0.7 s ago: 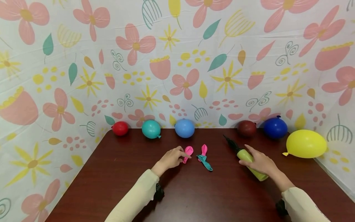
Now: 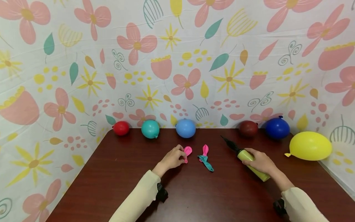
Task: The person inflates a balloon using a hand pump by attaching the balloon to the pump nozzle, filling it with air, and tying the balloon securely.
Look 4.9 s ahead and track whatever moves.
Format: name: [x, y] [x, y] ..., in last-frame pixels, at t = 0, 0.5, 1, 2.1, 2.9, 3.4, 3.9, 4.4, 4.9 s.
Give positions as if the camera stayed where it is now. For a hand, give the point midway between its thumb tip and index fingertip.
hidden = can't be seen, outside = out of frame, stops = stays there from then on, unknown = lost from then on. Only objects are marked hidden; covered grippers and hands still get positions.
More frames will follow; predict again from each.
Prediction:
pink balloon: [187, 152] [183, 151] [181, 151] [182, 159] [183, 158] [181, 158] [181, 159] [181, 156] [181, 146]
yellow-green hand pump with black nozzle: [249, 161] [239, 161] [225, 163] [222, 166] [221, 166] [219, 164] [219, 163] stops
left hand: [191, 162] [190, 157] [190, 153] [191, 155] [193, 153] [193, 154] [194, 155] [193, 154] [188, 146]
right hand: [249, 156] [240, 157] [227, 163] [224, 166] [221, 164] [219, 163] [218, 162] [218, 161] [217, 159]

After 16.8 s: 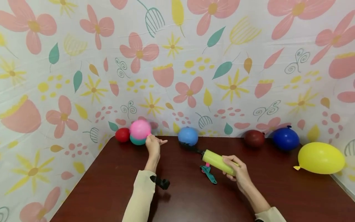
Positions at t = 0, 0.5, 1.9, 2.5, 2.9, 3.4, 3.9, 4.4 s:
pink balloon: [140, 129] [162, 125] [178, 130] [186, 128] [186, 128] [189, 130] [186, 133] [168, 129]
yellow-green hand pump with black nozzle: [214, 160] [223, 158] [237, 159] [234, 160] stops
left hand: [160, 134] [171, 139] [188, 147] [195, 147] [197, 146] [203, 146] [204, 146] [187, 138]
right hand: [227, 156] [237, 158] [252, 159] [224, 150] [197, 149] [199, 148] [202, 150] [199, 152]

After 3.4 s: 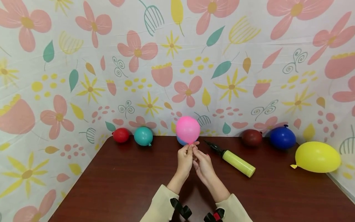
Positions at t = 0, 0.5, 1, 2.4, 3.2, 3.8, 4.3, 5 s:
pink balloon: [188, 129] [185, 133] [167, 129] [162, 127] [182, 131] [199, 139] [198, 139] [203, 157]
left hand: [202, 146] [203, 146] [186, 138] [179, 137] [191, 146] [200, 154] [197, 156] [204, 151]
right hand: [198, 148] [201, 150] [198, 152] [189, 157] [200, 150] [200, 151] [197, 152] [207, 144]

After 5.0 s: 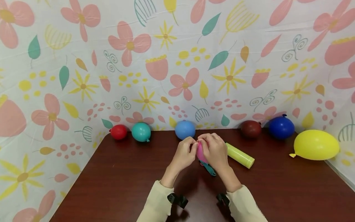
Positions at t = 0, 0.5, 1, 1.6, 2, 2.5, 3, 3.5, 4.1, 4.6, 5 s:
pink balloon: [202, 152] [204, 155] [200, 153] [202, 154] [201, 155] [199, 158] [198, 153] [199, 156] [199, 150] [197, 140] [199, 143]
left hand: [203, 146] [205, 142] [200, 139] [202, 141] [202, 141] [201, 141] [200, 141] [200, 142] [200, 143] [200, 143] [203, 147]

